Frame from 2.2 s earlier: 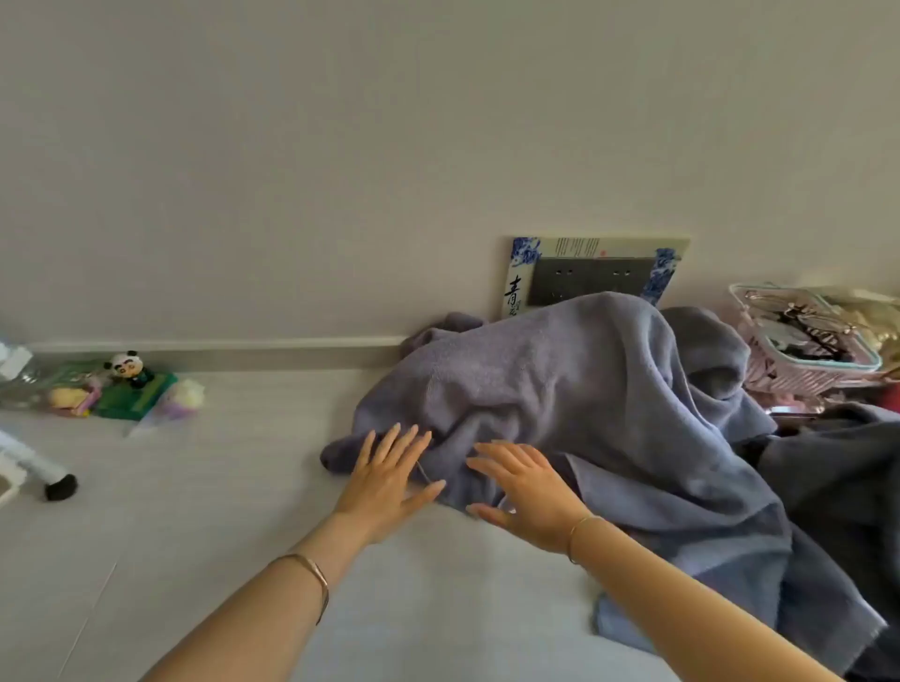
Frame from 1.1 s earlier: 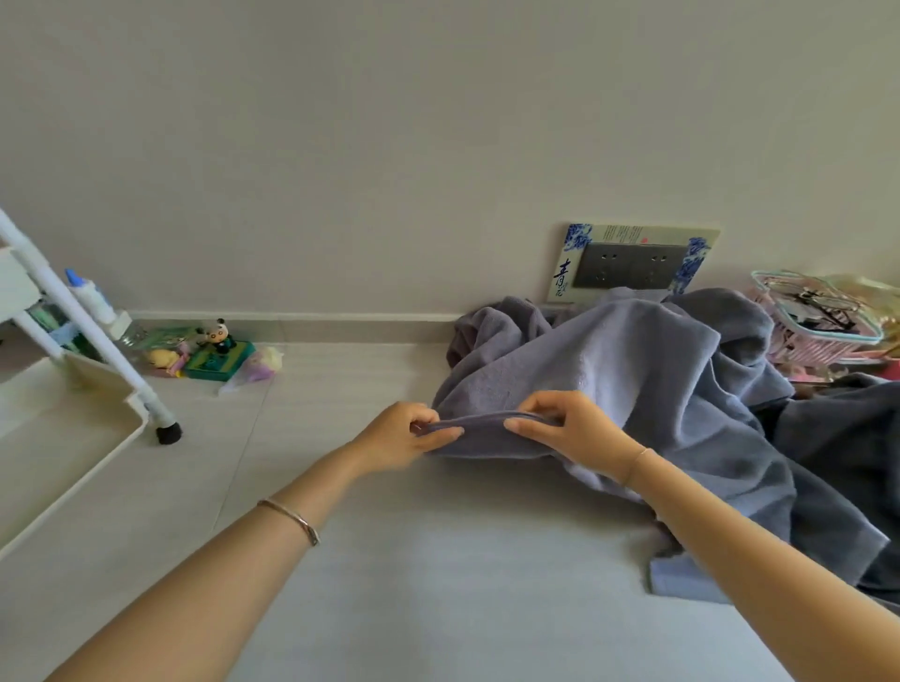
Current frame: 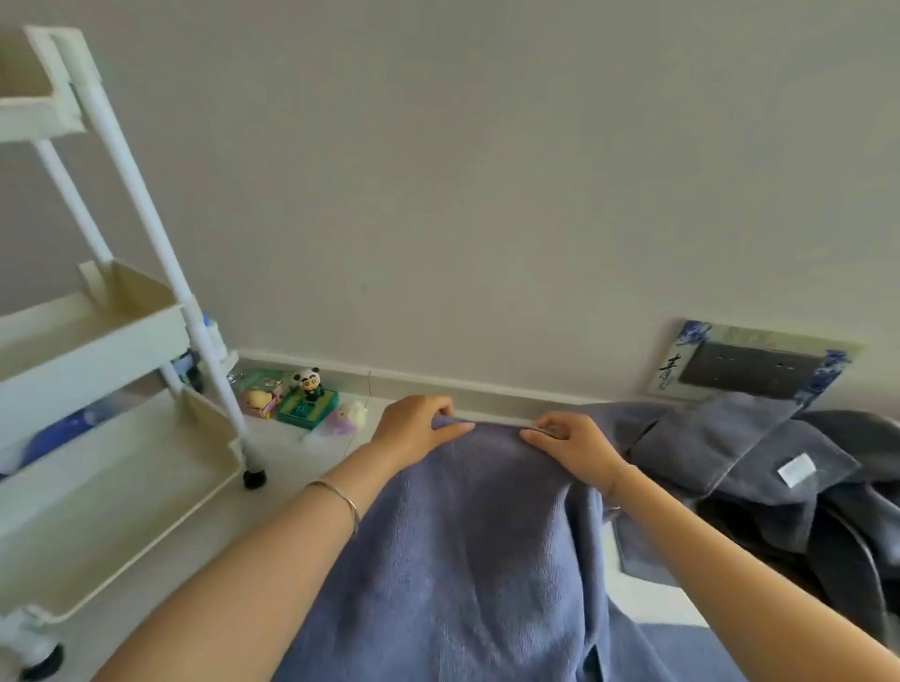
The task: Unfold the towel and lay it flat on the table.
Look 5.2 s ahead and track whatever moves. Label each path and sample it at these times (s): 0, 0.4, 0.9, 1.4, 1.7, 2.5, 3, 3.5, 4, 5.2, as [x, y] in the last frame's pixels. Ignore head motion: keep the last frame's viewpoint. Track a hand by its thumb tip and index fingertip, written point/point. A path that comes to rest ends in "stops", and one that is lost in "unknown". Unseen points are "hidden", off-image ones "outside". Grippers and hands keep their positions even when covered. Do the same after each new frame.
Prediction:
blue-gray towel: [485, 584] [436, 588] [425, 586] [419, 574] [433, 579] [473, 648] [500, 649] [514, 639] [557, 646] outside
left hand: [471, 421]/[443, 428] [377, 459]/[371, 440] [385, 461]/[357, 478] [377, 439]/[367, 406] [385, 519]/[369, 492] [542, 563]/[528, 509] [573, 601]/[555, 550] [577, 596]/[559, 545] outside/[689, 598] outside
right hand: [519, 436]/[532, 446] [523, 458]/[528, 450] [440, 478]/[455, 486] [480, 452]/[492, 447] [417, 520]/[427, 488] [590, 560]/[597, 536] outside [795, 519]/[810, 519] outside outside

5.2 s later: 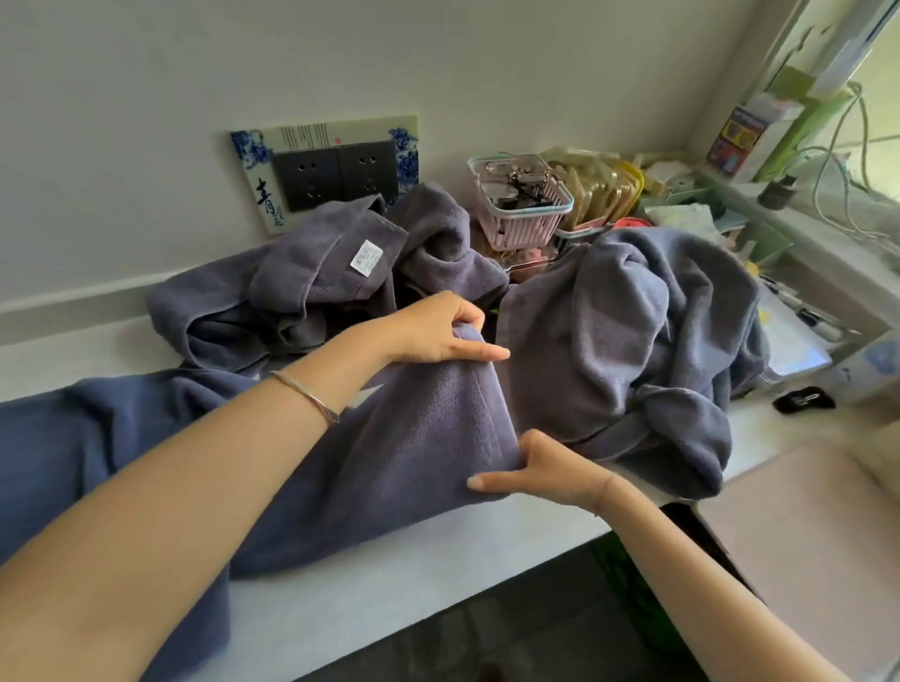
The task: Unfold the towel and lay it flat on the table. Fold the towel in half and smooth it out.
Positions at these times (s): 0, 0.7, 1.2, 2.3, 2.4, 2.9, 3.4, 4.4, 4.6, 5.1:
blue-gray towel: [211, 485] [452, 374] [434, 402] [352, 475] [350, 477] [303, 500] [293, 513] [348, 490] [271, 499] [253, 505]
left hand: [506, 356]/[453, 334] [634, 156]/[588, 152] [547, 265]/[527, 235] [363, 457]/[339, 420] [353, 471]/[328, 432] [236, 534]/[200, 499] [442, 433]/[416, 387] [462, 324]/[484, 329] [332, 380]/[378, 382] [337, 521]/[314, 492]
right hand: [468, 476]/[487, 485] [717, 275]/[659, 276] [672, 300]/[695, 281] [438, 405]/[440, 391] [426, 451]/[430, 437] [376, 510]/[384, 464] [521, 402]/[541, 340] [554, 327]/[540, 293] [407, 426]/[372, 384] [410, 479]/[397, 473]

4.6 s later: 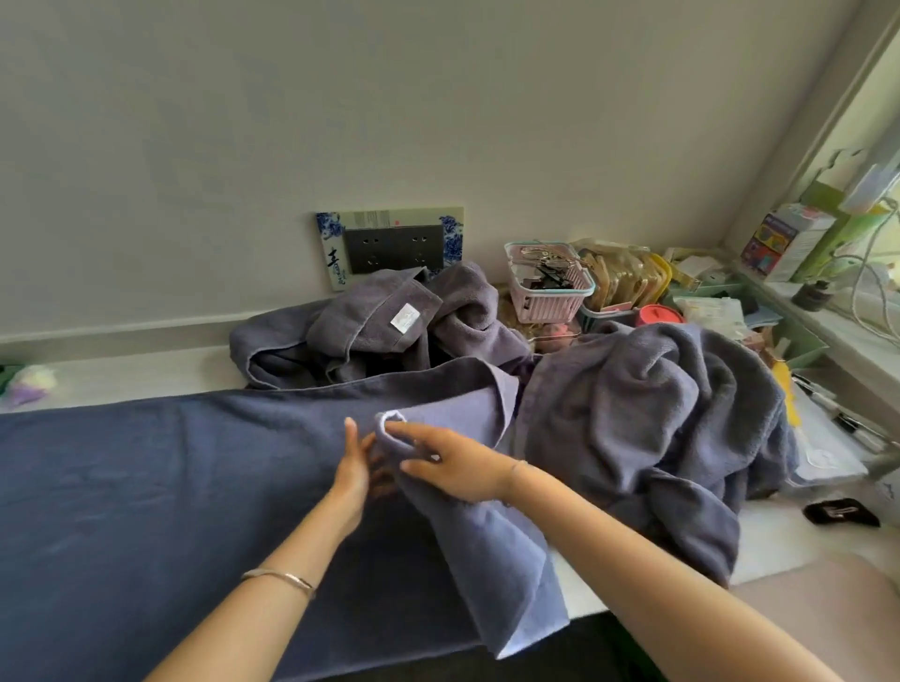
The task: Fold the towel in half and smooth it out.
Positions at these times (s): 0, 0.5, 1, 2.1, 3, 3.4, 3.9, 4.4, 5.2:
blue-gray towel: [288, 513] [269, 521] [232, 540] [53, 549] [68, 532] [91, 538] [114, 544] [131, 557] [123, 548]
left hand: [356, 416]/[396, 425] [339, 546]/[326, 516] [312, 558]/[304, 573] outside outside outside [5, 490]/[15, 461] [27, 489]/[13, 474] [5, 465]/outside
right hand: [408, 464]/[386, 424] [408, 518]/[399, 510] [407, 506]/[408, 496] [4, 322]/[5, 324] [0, 448]/[37, 416] [40, 486]/[94, 443] [111, 444]/[131, 420] [128, 469]/[158, 453] [133, 424]/[147, 424]

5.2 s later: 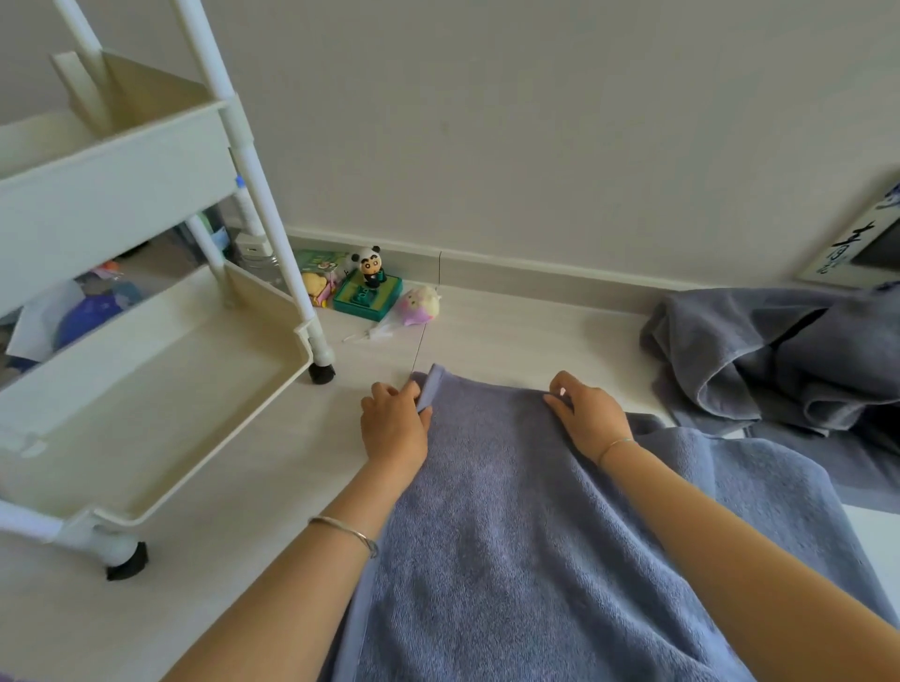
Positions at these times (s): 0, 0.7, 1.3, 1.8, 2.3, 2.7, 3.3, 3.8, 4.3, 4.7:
blue-gray towel: [584, 562] [581, 543] [564, 514] [580, 535] [578, 567] [578, 576] [558, 560] [550, 553] [535, 558] [499, 552]
left hand: [426, 401]/[412, 398] [399, 388]/[391, 400] [400, 363]/[392, 362] [346, 569]/[330, 539] [320, 613]/[311, 610] [279, 609]/[266, 611] [441, 598]/[435, 555] [522, 593]/[483, 523] [607, 612]/[579, 526] [581, 593]/[567, 521]
right hand: [547, 391]/[555, 394] [561, 412]/[577, 427] [555, 384]/[561, 373] [383, 580]/[395, 524] [378, 606]/[388, 561] [377, 626]/[389, 576] [485, 631]/[489, 557] outside/[814, 658] [799, 597]/[782, 556] [729, 566]/[724, 564]

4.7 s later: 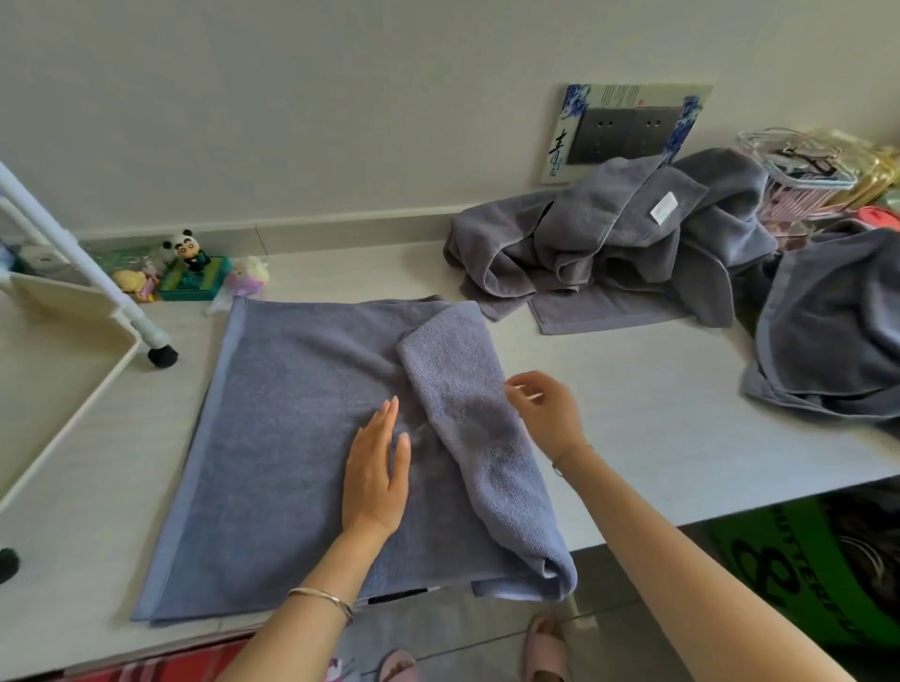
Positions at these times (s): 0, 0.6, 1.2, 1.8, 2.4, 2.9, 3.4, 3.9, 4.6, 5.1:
blue-gray towel: [359, 443] [353, 448] [392, 430] [406, 428] [404, 436] [435, 413] [441, 419] [442, 416] [405, 422] [391, 430]
left hand: [404, 434]/[395, 397] [411, 438]/[397, 400] [425, 440]/[398, 402] [396, 412]/[373, 380] [440, 336]/[424, 310] [433, 334]/[416, 314] [420, 315]/[405, 313] [433, 310]/[419, 306] [469, 355]/[459, 342] [493, 434]/[477, 387]
right hand: [506, 386]/[505, 387] [495, 405]/[495, 419] [577, 372]/[588, 404] [613, 373]/[616, 398] [514, 326]/[526, 306] [590, 263]/[602, 306] [550, 307]/[564, 313] [555, 305]/[568, 309] [533, 344]/[540, 316] [615, 411]/[603, 404]

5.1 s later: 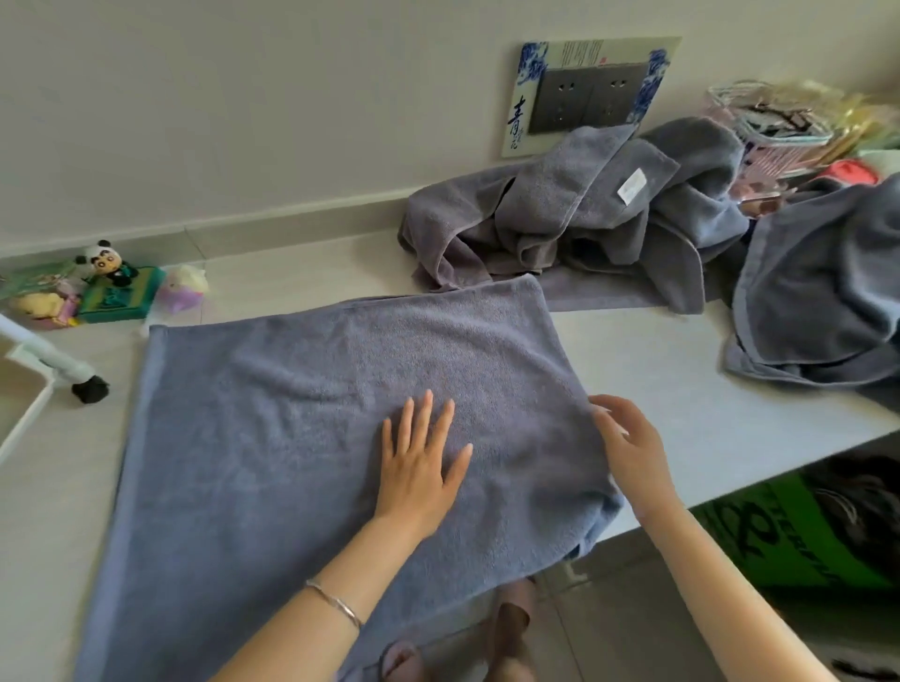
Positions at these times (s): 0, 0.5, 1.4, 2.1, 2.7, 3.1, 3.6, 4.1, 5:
blue-gray towel: [352, 457] [341, 484] [345, 499] [357, 496] [357, 500] [357, 495] [362, 501] [359, 493] [367, 485]
left hand: [465, 449]/[446, 394] [484, 518]/[470, 476] [482, 520]/[469, 479] [492, 543]/[475, 467] [497, 550]/[477, 467] [497, 537]/[479, 481] [496, 538]/[479, 478] [497, 540]/[479, 478] [447, 476]/[429, 428]
right hand: [594, 408]/[582, 401] [602, 551]/[557, 551] [573, 520]/[539, 513] [669, 564]/[681, 548] [620, 544]/[639, 521] [628, 576]/[644, 568] [656, 594]/[628, 532] [652, 591]/[595, 516] [554, 490]/[533, 444]

